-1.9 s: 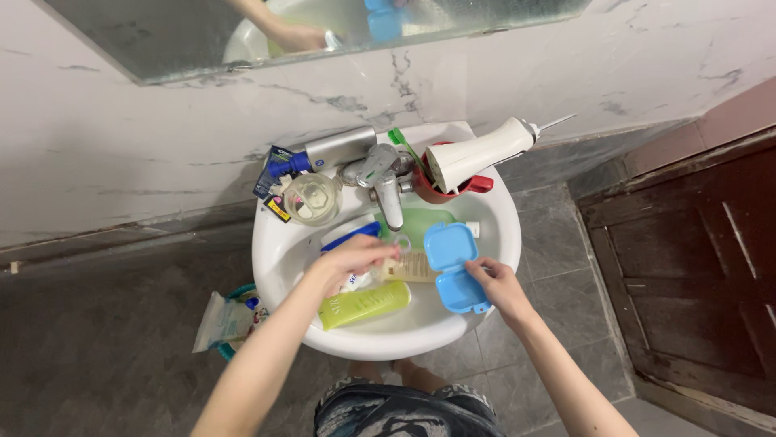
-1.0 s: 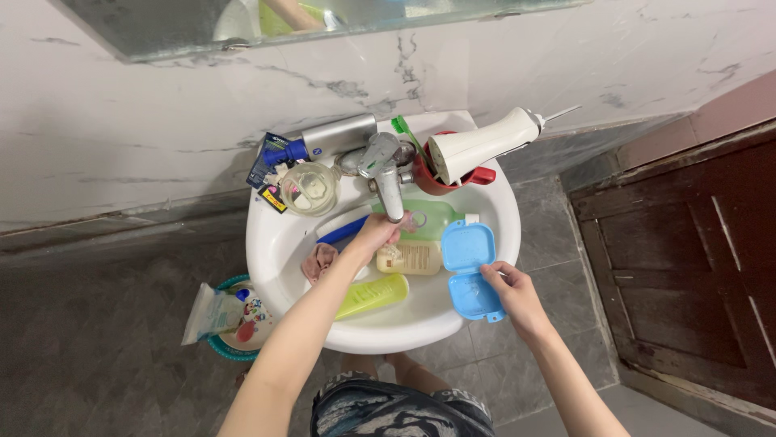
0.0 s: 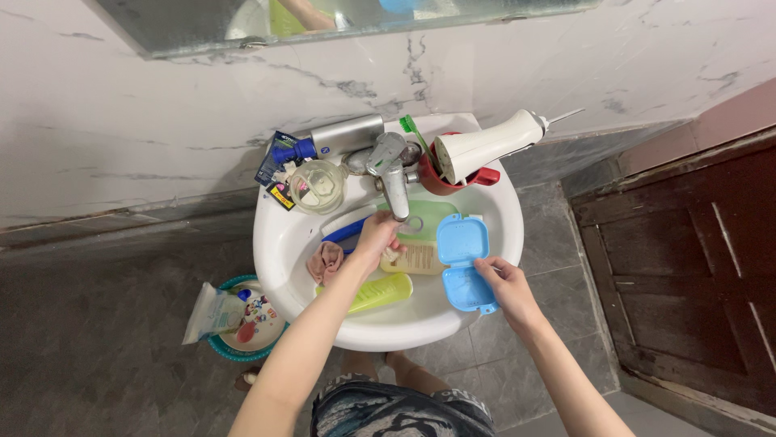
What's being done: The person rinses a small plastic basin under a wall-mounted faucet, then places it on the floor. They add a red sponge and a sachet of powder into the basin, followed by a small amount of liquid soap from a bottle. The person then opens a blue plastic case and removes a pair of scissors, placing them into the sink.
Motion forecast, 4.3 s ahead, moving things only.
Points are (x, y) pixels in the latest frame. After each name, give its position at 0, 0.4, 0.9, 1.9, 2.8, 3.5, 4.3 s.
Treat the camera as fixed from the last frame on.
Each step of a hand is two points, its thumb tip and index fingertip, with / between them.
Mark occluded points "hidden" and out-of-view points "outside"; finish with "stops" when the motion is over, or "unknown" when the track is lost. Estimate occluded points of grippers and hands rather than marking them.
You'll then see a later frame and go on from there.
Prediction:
blue hinged plastic case: (467, 263) (466, 264) (464, 258) (396, 255) (390, 247) (420, 249) (442, 247)
small purple scissor-like plastic tool: (403, 226) (403, 224) (398, 227) (371, 243) (361, 247) (393, 226) (411, 217)
left hand: (399, 219)/(401, 218) (400, 217)/(405, 217) (398, 220)/(401, 220) (358, 229)/(373, 238) (345, 236)/(360, 243) (357, 231)/(367, 236) (391, 221)/(394, 226)
right hand: (479, 262)/(473, 270) (479, 261)/(470, 269) (474, 252)/(467, 260) (403, 239)/(405, 231) (395, 231)/(386, 211) (420, 226)/(416, 233) (442, 229)/(437, 227)

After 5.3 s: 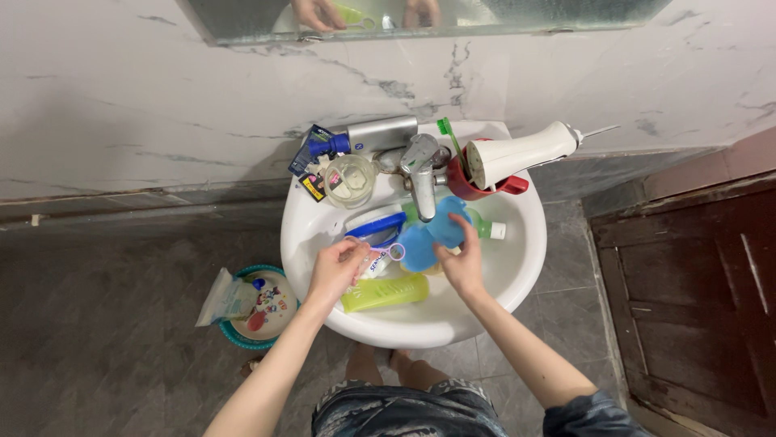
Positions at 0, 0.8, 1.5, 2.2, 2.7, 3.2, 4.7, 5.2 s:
blue hinged plastic case: (434, 234) (438, 241) (414, 247) (415, 250) (421, 253) (433, 246) (429, 260) (415, 246)
small purple scissor-like plastic tool: (381, 250) (387, 247) (382, 248) (372, 251) (373, 248) (390, 242) (375, 250) (364, 248)
left hand: (367, 245)/(370, 254) (373, 244)/(375, 251) (366, 247)/(370, 254) (356, 251)/(363, 257) (357, 251)/(364, 255) (375, 240)/(378, 249) (362, 251)/(367, 257) (347, 249)/(353, 256)
right hand: (438, 246)/(451, 216) (436, 259)/(458, 233) (413, 253)/(427, 228) (415, 252)/(410, 240) (424, 254)/(416, 240) (453, 242)/(436, 242) (450, 270)/(450, 284) (430, 242)/(435, 263)

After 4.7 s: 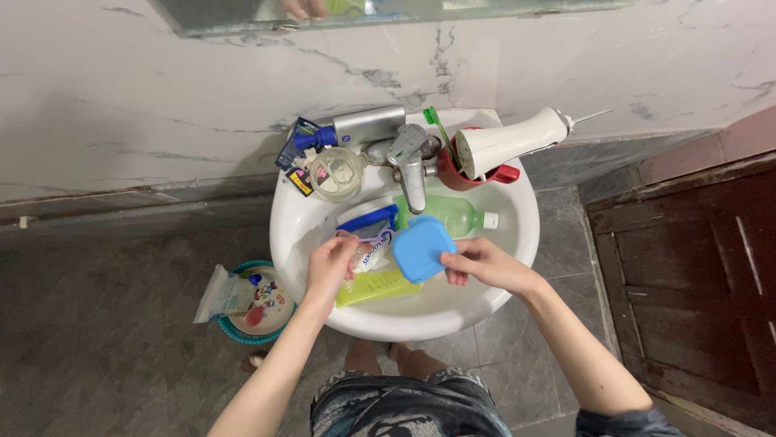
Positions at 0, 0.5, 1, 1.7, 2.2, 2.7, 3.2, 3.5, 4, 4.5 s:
blue hinged plastic case: (423, 249) (409, 235) (414, 220) (409, 224) (438, 228) (452, 233) (496, 258) (497, 259) (483, 238) (483, 241)
small purple scissor-like plastic tool: (369, 239) (358, 238) (358, 237) (359, 235) (372, 232) (400, 212) (448, 209) (451, 204) (440, 200) (436, 208)
left hand: (356, 241)/(361, 247) (340, 239)/(346, 246) (341, 238)/(347, 246) (340, 238)/(347, 246) (355, 233)/(360, 240) (385, 212)/(389, 219) (437, 204)/(439, 213) (441, 199)/(440, 207) (419, 205)/(426, 206) (422, 209)/(425, 212)
right hand: (444, 259)/(444, 273) (424, 231)/(429, 252) (432, 223)/(422, 237) (427, 236)/(420, 238) (447, 257)/(441, 233) (461, 241)/(458, 219) (510, 261)/(502, 244) (510, 263)/(505, 246) (495, 244)/(490, 229) (495, 246)/(489, 231)

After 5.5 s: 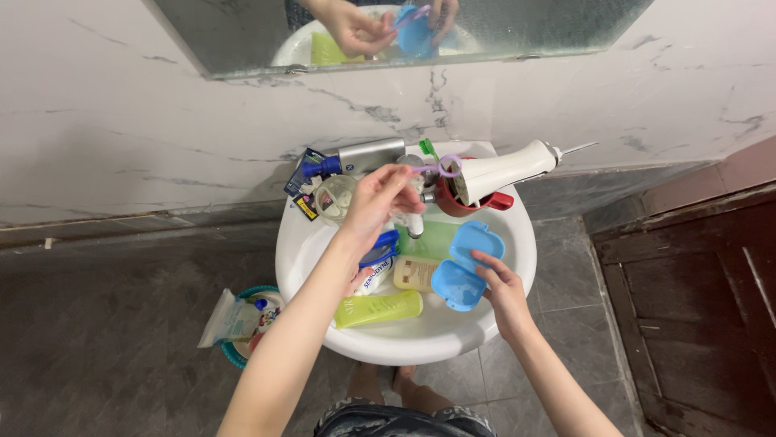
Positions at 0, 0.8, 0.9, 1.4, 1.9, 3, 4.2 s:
blue hinged plastic case: (467, 266) (512, 245) (577, 239) (542, 243) (491, 265) (481, 260) (462, 244)
small purple scissor-like plastic tool: (430, 168) (413, 228) (381, 209) (391, 212) (396, 241) (397, 258) (399, 258)
chrome faucet lever: (406, 172) (387, 177) stops
left hand: (403, 173)/(416, 176) (384, 222)/(394, 225) (352, 211)/(365, 213) (346, 216)/(357, 216) (380, 239)/(383, 236) (384, 256)/(385, 257) (386, 253)/(386, 252)
right hand: (480, 268)/(471, 253) (517, 247)/(515, 226) (559, 235)/(563, 221) (534, 242)/(532, 227) (505, 263)/(487, 253) (490, 256)/(476, 251) (472, 245)/(461, 228)

